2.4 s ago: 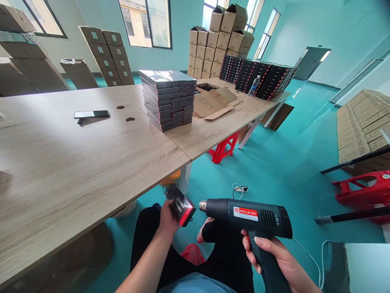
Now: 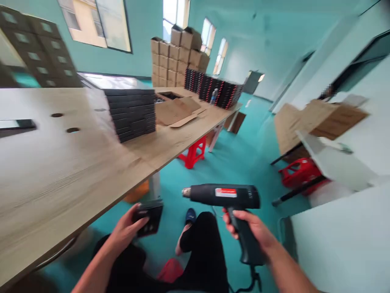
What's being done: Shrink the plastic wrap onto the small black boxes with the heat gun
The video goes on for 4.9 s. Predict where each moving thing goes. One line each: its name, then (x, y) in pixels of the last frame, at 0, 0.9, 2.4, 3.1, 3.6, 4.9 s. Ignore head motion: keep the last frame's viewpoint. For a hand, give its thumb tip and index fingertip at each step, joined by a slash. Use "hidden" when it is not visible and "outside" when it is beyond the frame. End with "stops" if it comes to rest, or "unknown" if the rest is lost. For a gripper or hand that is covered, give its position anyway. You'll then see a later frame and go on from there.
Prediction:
black heat gun: (229, 198) (224, 206) (229, 212) (224, 209) (230, 204) (201, 200)
small black box with red edge: hidden (151, 219) (151, 230) (137, 266) (155, 216) (147, 218)
right hand: (233, 215)/(223, 214) (227, 221)/(219, 220) (231, 227)/(225, 224) (227, 223)/(222, 224) (228, 222)/(222, 221) (195, 219)/(192, 219)

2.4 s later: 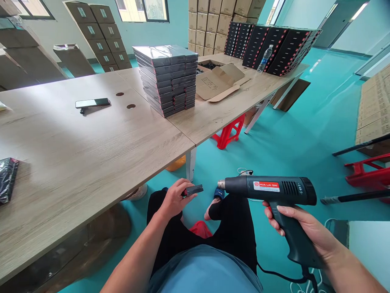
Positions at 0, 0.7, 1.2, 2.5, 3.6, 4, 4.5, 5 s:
black heat gun: (274, 192) (268, 188) (276, 185) (243, 174) (230, 186) (225, 181) (233, 188) (229, 175)
small black box with red edge: (193, 190) (182, 212) (194, 181) (188, 181) (180, 190) (181, 193) (181, 202) (185, 198)
left hand: (197, 194)/(196, 189) (189, 184)/(189, 189) (192, 188)/(192, 181) (183, 183)/(182, 179) (172, 182)/(172, 177) (175, 182)/(175, 179) (173, 180)/(191, 182) (181, 180)/(192, 182)
right hand: (275, 207)/(265, 203) (271, 202)/(262, 202) (271, 201)/(263, 199) (236, 190)/(231, 190) (230, 206)/(227, 208) (224, 201)/(221, 203) (230, 201)/(226, 203) (223, 194)/(222, 196)

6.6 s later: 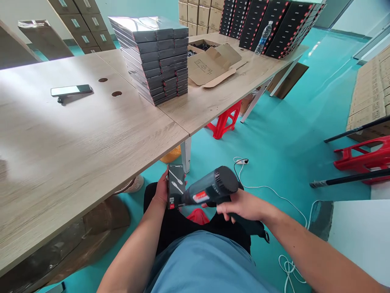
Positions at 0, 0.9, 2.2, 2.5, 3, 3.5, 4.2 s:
black heat gun: (210, 190) (207, 190) (223, 165) (219, 196) (241, 177) (246, 181) (246, 172)
small black box with red edge: (176, 186) hidden (182, 188) (179, 187) (182, 194) (176, 192) (185, 191)
right hand: (218, 207)/(215, 206) (212, 206)/(211, 211) (221, 181)/(219, 183) (233, 214)/(232, 214) (238, 187)/(233, 188) (243, 192)/(237, 191) (235, 184)/(230, 184)

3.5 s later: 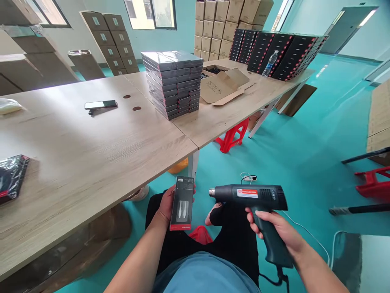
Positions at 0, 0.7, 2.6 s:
black heat gun: (254, 198) (255, 189) hidden
small black box with red edge: (182, 203) (191, 203) (195, 212)
left hand: (178, 184)/(191, 183) (188, 185)/(195, 188) (180, 175)/(187, 183)
right hand: (251, 210)/(245, 209) (243, 200)/(237, 200) unknown

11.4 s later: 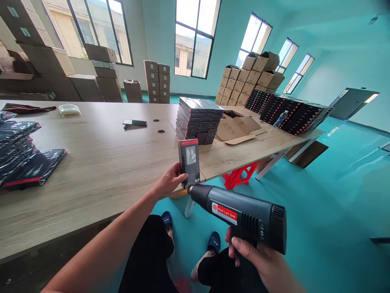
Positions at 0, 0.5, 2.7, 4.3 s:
small black box with red edge: (190, 163) (191, 162) (157, 161) (153, 154)
small black box in loose plastic wrap: (37, 168) (37, 168) (37, 168) (120, 158)
left hand: (189, 175)/(189, 169) (189, 172)/(189, 167) (157, 160)/(151, 168) (125, 161)/(133, 156)
right hand: (237, 235)/(229, 236) (244, 229)/(236, 227) unknown

